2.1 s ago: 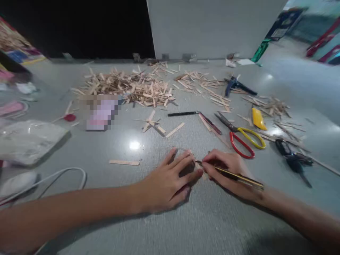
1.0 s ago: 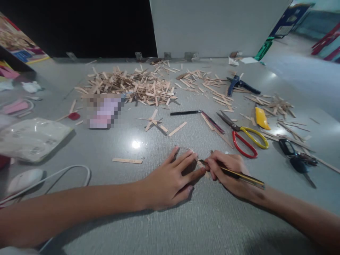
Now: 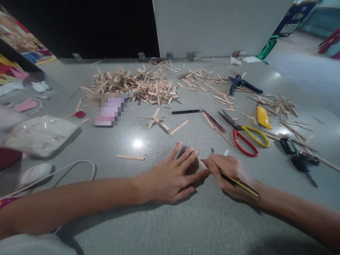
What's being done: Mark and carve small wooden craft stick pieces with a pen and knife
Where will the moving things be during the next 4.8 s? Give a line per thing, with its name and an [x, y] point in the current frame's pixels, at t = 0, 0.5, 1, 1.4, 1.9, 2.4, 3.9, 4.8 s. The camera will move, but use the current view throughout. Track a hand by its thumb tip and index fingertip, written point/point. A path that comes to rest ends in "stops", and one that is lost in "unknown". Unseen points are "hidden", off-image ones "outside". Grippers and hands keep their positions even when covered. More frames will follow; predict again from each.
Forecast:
yellow and black craft knife: [232, 180] [233, 182] [235, 181] [240, 180] [233, 176] [232, 178] [234, 180] [236, 185]
left hand: [196, 191]/[209, 171] [192, 186]/[209, 169] [191, 186]/[210, 170] [192, 186]/[210, 176] [192, 189]/[210, 177] [189, 187]/[208, 177] [190, 187]/[194, 170] [188, 183]/[195, 169]
right hand: [207, 160]/[213, 176] [209, 161]/[214, 178] [209, 161]/[211, 176] [216, 159]/[211, 173] [208, 158]/[210, 173] [208, 161]/[211, 176] [209, 161]/[211, 175] [210, 166]/[214, 181]

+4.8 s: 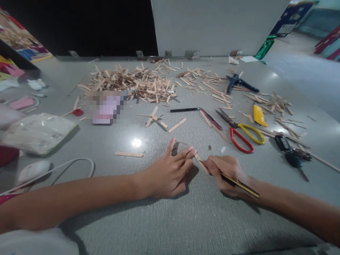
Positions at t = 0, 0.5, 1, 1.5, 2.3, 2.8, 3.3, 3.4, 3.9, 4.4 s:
yellow and black craft knife: [232, 180] [234, 178] [230, 174] [231, 175] [231, 181] [232, 177] [227, 144] [227, 142] [226, 130] [203, 151]
small wooden craft stick: [201, 164] [204, 165] [202, 164] [203, 165] [202, 164] [201, 164] [188, 155] [189, 156] [179, 144] [188, 149]
left hand: [186, 179]/[193, 166] [187, 182]/[194, 168] [186, 182]/[194, 167] [187, 182]/[193, 168] [187, 178]/[193, 166] [187, 177]/[191, 167] [178, 154]/[181, 158] [177, 156]/[180, 161] [177, 149]/[173, 154] [178, 150]/[173, 160]
right hand: [207, 161]/[211, 177] [212, 159]/[211, 175] [207, 156]/[210, 172] [208, 156]/[209, 171] [208, 160]/[211, 175] [209, 161]/[211, 175] [218, 139]/[214, 125] [229, 133]/[220, 122] [221, 133]/[227, 108] [210, 156]/[197, 150]

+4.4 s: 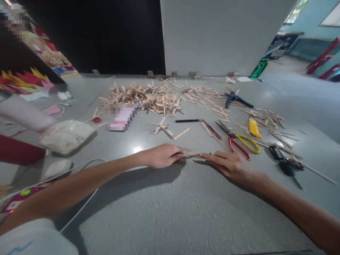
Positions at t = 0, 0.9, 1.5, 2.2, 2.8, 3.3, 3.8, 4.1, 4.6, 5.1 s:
yellow and black craft knife: [205, 157] [202, 162] [201, 160] [201, 159] [199, 159] [197, 155] [195, 153] [195, 152] [195, 152] [198, 153]
small wooden craft stick: [191, 154] [191, 159] [191, 156] [190, 154] [189, 156] [189, 152] [188, 151] [189, 151] [190, 149] [192, 137]
left hand: [182, 156]/[177, 164] [182, 159]/[176, 166] [182, 157]/[179, 162] [182, 157]/[181, 161] [181, 156]/[178, 161] [183, 154]/[180, 161] [184, 155]/[180, 160] [184, 154]/[180, 159] [184, 154]/[181, 157] [194, 151]/[193, 140]
right hand: [211, 162]/[199, 156] [209, 166]/[198, 159] [209, 165]/[198, 158] [207, 163]/[197, 157] [206, 156]/[201, 159] [204, 153]/[203, 158] [202, 153]/[201, 156] [203, 153]/[201, 157] [205, 151]/[200, 156] [191, 160]/[195, 162]

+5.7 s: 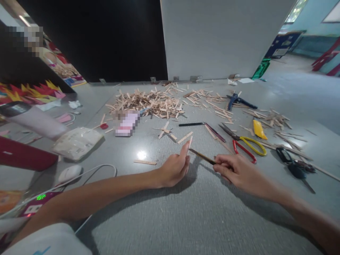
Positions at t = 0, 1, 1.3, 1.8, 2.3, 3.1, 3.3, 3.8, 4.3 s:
yellow and black craft knife: [206, 159] [209, 167] [202, 170] [203, 172] [203, 174] [211, 175] [207, 177] [207, 175] [209, 171]
small wooden craft stick: [190, 145] [196, 152] [193, 150] [195, 152] [197, 154] [202, 162] [201, 160] [200, 159] [196, 156]
left hand: [190, 157]/[191, 141] [193, 165]/[198, 149] [192, 163]/[196, 147] [191, 165]/[198, 148] [193, 167]/[200, 150] [195, 174]/[204, 159] [195, 172]/[203, 157] [194, 169]/[203, 155] [194, 168]/[201, 153]
right hand: [208, 166]/[220, 175] [209, 182]/[224, 185] [199, 180]/[212, 188] [197, 177]/[211, 189] [196, 184]/[205, 194] [206, 186]/[221, 194] [197, 184]/[209, 196] [199, 183]/[207, 196] [207, 168]/[210, 180]

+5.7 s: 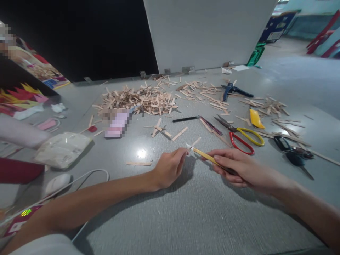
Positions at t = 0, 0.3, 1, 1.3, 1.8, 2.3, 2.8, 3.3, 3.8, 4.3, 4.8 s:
yellow and black craft knife: [209, 158] [203, 165] [198, 167] [201, 163] [199, 161] [209, 156] [201, 152] [207, 153] [208, 161] [206, 157] [202, 158]
small wooden craft stick: [193, 145] [197, 152] [197, 151] [198, 151] [195, 149] [182, 146] [189, 142] [186, 141] [193, 142] [198, 148] [196, 149]
left hand: [184, 153]/[187, 156] [183, 158]/[188, 160] [181, 162]/[191, 162] [184, 162]/[191, 162] [182, 159]/[189, 159] [185, 150]/[188, 145] [182, 150]/[179, 134] [187, 147]/[183, 133] [192, 152]/[189, 156] [189, 157]/[194, 157] [188, 159]/[187, 168]
right hand: [206, 159]/[205, 161] [197, 170]/[204, 179] [186, 180]/[193, 187] [192, 175]/[202, 181] [192, 170]/[202, 176] [204, 154]/[203, 162] [203, 154]/[210, 164] [207, 151]/[203, 153] [200, 154]/[205, 167] [203, 161]/[212, 172] unknown

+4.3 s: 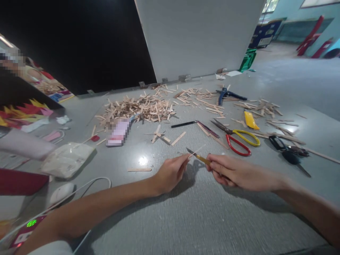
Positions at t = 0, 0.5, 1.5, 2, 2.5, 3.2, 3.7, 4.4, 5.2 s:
yellow and black craft knife: [203, 160] [200, 161] [195, 163] [202, 153] [202, 159] [201, 175] [207, 171] [208, 171] [215, 147]
small wooden craft stick: [197, 152] [194, 152] [194, 151] [193, 146] [196, 150] [195, 168] [194, 166] [194, 166] [181, 153]
left hand: [188, 161]/[193, 160] [187, 162]/[186, 171] [184, 162]/[187, 169] [191, 163]/[190, 157] [190, 161]/[190, 167] [205, 181]/[198, 172] [204, 179]/[194, 170] [202, 180]/[194, 171] [195, 159]/[189, 144]

